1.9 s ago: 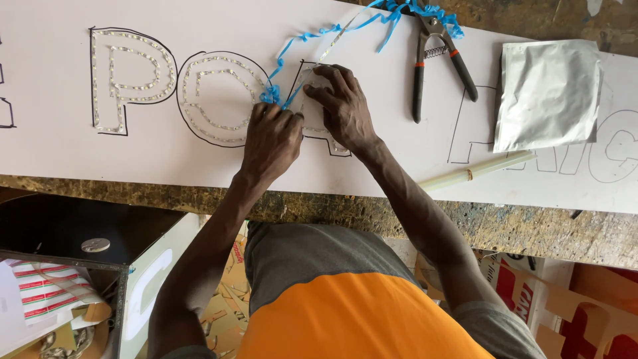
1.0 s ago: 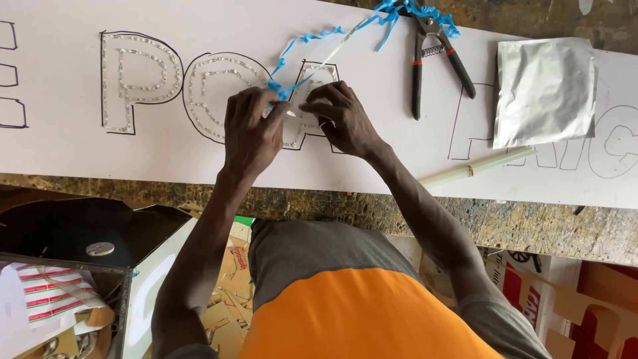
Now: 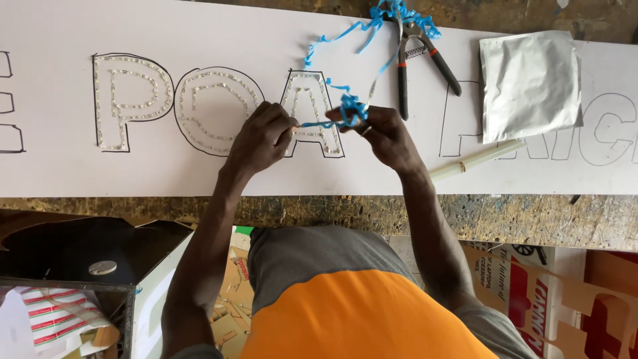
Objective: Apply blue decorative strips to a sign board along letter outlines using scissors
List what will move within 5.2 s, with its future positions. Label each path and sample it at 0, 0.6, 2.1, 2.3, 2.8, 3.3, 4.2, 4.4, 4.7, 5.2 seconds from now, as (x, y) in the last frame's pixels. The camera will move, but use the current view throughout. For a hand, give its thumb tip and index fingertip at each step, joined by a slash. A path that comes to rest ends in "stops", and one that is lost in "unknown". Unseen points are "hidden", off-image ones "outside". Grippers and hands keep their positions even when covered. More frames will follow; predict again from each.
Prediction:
thin white LED strip: (371, 95) (356, 75) (365, 87) (378, 88) (378, 87) (379, 85) (381, 89) (382, 89) (383, 89) (388, 89)
curly blue backing tape tangle: (344, 95) (322, 83) (329, 64) (333, 63) (330, 62) (331, 60) (334, 58) (332, 56) (334, 57) (340, 59)
left hand: (292, 126)/(294, 128) (280, 126)/(281, 128) (292, 127)/(293, 128) (293, 127)/(294, 127) (291, 122)/(295, 122) (292, 120)/(292, 115) (304, 122)/(293, 112) (305, 122)/(295, 110) (309, 124)/(302, 112) (319, 127)/(319, 123)
right hand: (343, 116)/(337, 125) (350, 109)/(353, 91) (305, 142)/(303, 142) (316, 130)/(312, 128) (317, 125)/(315, 123) (321, 129)/(317, 118) (337, 129)/(329, 119) (342, 134)/(328, 120) (342, 134)/(329, 124) (338, 129)/(334, 122)

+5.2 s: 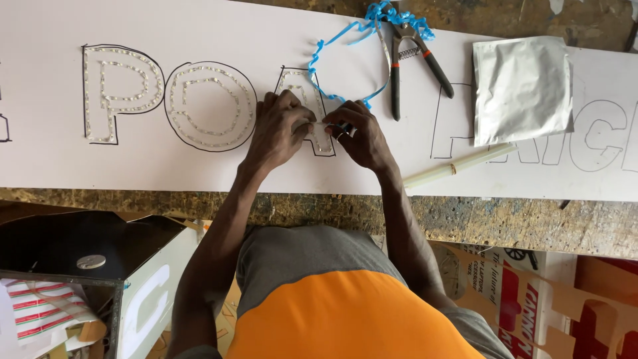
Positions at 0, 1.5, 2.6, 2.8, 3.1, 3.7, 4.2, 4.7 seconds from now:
black and orange snips: (409, 47) (409, 47) (428, 135) (400, 144) (374, 150) (365, 164) (351, 165) (344, 157)
thin white LED strip: (380, 91) (396, 104) (326, 138) (325, 139) (328, 145) (325, 145) (324, 139) (324, 136)
curly blue backing tape tangle: (331, 60) (344, 65) (347, 104) stops
left hand: (311, 128)/(311, 123) (315, 130)/(312, 128) (308, 128)/(311, 120) (307, 128)/(315, 103) (315, 130)/(310, 125) (320, 126)/(314, 125) (313, 121)/(321, 112) (312, 118)/(323, 108)
right hand: (329, 130)/(325, 123) (346, 122)/(349, 113) (440, 174)/(432, 142) (428, 182)/(420, 154) (384, 191)/(378, 168) (371, 188)/(372, 192) (360, 192)/(358, 184) (352, 186)/(354, 171)

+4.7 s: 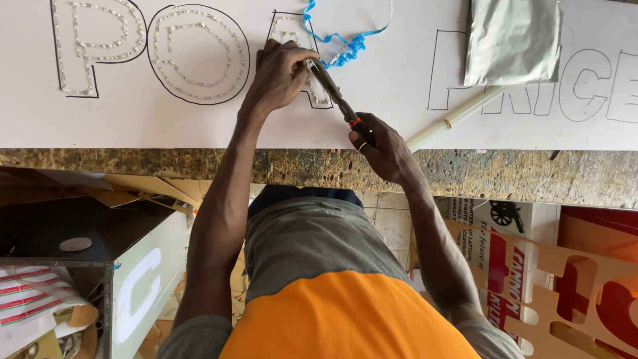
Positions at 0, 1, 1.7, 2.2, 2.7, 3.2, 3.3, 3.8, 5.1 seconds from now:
black and orange snips: (342, 103) (338, 101) (337, 100) (388, 75) (404, 70) stops
thin white LED strip: (325, 65) (325, 67) (325, 66) (374, 37) stops
left hand: (305, 68)/(316, 58) (304, 71)/(316, 63) (304, 73)/(317, 61) (296, 77)/(316, 54) (293, 83)/(310, 54) (300, 68)/(298, 44) (299, 70)/(298, 45) (300, 70)/(300, 46) (285, 98)/(278, 74)
right hand: (352, 132)/(352, 121) (348, 134)/(350, 117) (347, 134)/(349, 116) (377, 115)/(399, 79) (315, 73)/(312, 72) (319, 74)/(317, 75) (321, 75)/(320, 76) (330, 88)/(309, 70) (347, 94)/(339, 82)

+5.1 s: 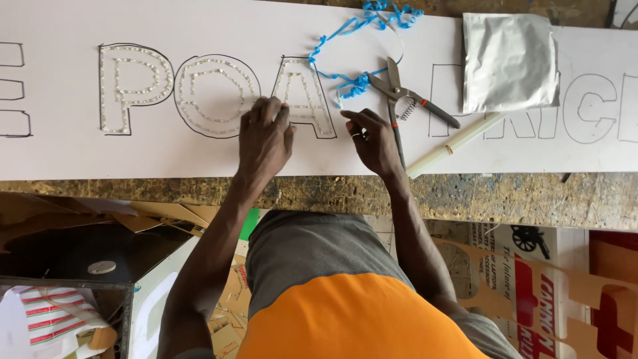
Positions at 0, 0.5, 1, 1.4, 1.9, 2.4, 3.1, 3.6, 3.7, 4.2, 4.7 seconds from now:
black and orange snips: (404, 102) (404, 102) (401, 117) (461, 63) (490, 32) stops
silver foil pouch: (509, 63) (509, 63) (509, 63) (528, 62) (563, 43) stops
white plastic strip reel: hidden outside outside outside outside outside (447, 25) (578, 45) (611, 35) (619, 91) (619, 91)
thin white LED strip: (379, 72) (379, 72) (379, 72) (379, 72) (390, 79) (405, 77) (467, 118) (504, 131) (509, 125) (501, 132) (559, 139)
curly blue backing tape tangle: (347, 72) (347, 72) (347, 72) (347, 72) (347, 72) (347, 72) (347, 72) (420, 128) (415, 125) (424, 164) (374, 154)
left hand: (293, 129)/(286, 108) (355, 117)/(356, 96) (367, 107)/(366, 105) (379, 116)/(381, 115) (377, 67)/(371, 59) outside (439, 34)/(435, 9) (526, 153)/(517, 140) (516, 149)/(508, 149) (489, 140)/(483, 146) (385, 118)/(387, 127)
right hand: (350, 125)/(342, 114) (384, 136)/(415, 94) (392, 134)/(402, 89) (466, 64)/(477, 38) (404, 40)/(417, 7) (416, 96)/(404, 79) (496, 120)/(492, 97) (594, 83)/(583, 84) (606, 80)/(608, 68) (550, 133)/(554, 107) (526, 148)/(508, 149)

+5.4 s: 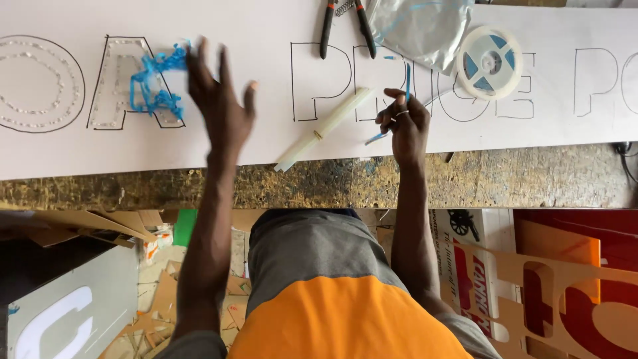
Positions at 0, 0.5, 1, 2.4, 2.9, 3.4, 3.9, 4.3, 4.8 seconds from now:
black and orange snips: (346, 15) (346, 15) (346, 15) (346, 15) (346, 15) outside outside stops
silver foil pouch: (419, 28) (419, 28) (419, 28) (419, 28) (419, 28) (419, 28) (419, 28) (419, 28) outside
bundle of glue sticks: (322, 132) (330, 112) (446, 61) outside stops
thin white LED strip: (424, 107) (419, 111) (435, 103) (606, 95) (411, 94) (372, 156) (337, 136) (338, 123) (416, 107)
short blue backing tape curl: (407, 80) (408, 80) (488, 94) (398, 82) (419, 76) (419, 76) (419, 76) (419, 76) (429, 62)
left hand: (254, 81)/(229, 54) (316, 135)/(307, 122) (492, 64)/(484, 41) (341, 80)/(330, 57) (449, 131)/(466, 115) (350, 125)/(353, 120) (293, 100)/(295, 94) (312, 86)/(302, 65) (434, 45)/(411, 51)
right hand: (403, 99)/(388, 95) (437, 123)/(424, 116) (471, 106)/(455, 103) outside (448, 123)/(438, 104) (363, 70)/(365, 54) (300, 47)/(284, 38) (337, 106)/(330, 115) (514, 109)/(503, 96)

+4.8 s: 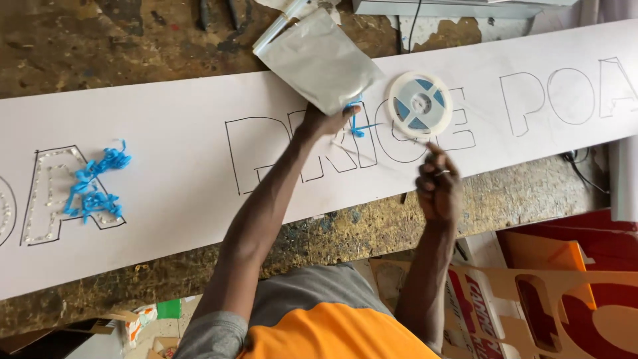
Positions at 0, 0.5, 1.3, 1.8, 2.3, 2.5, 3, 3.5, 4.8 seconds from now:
thin white LED strip: (359, 158) (328, 159) (327, 212) (349, 191) (364, 160) (372, 152) (341, 133) stops
short blue backing tape curl: (356, 122) (436, 118) stops
left hand: (360, 102)/(344, 107) (252, 140)/(250, 128) (280, 175)/(279, 171) (351, 167)/(347, 149) (369, 145)/(367, 141) (377, 139)/(378, 136) (352, 110)/(354, 108) (349, 110)/(349, 102) (342, 108)/(349, 107)
right hand: (440, 156)/(428, 144) (328, 174)/(326, 149) (334, 155)/(324, 135) (359, 173)/(347, 149) (382, 176)/(373, 165) (400, 167)/(390, 156) (362, 157)/(359, 138) (361, 154)/(358, 138) (365, 168)/(358, 141)

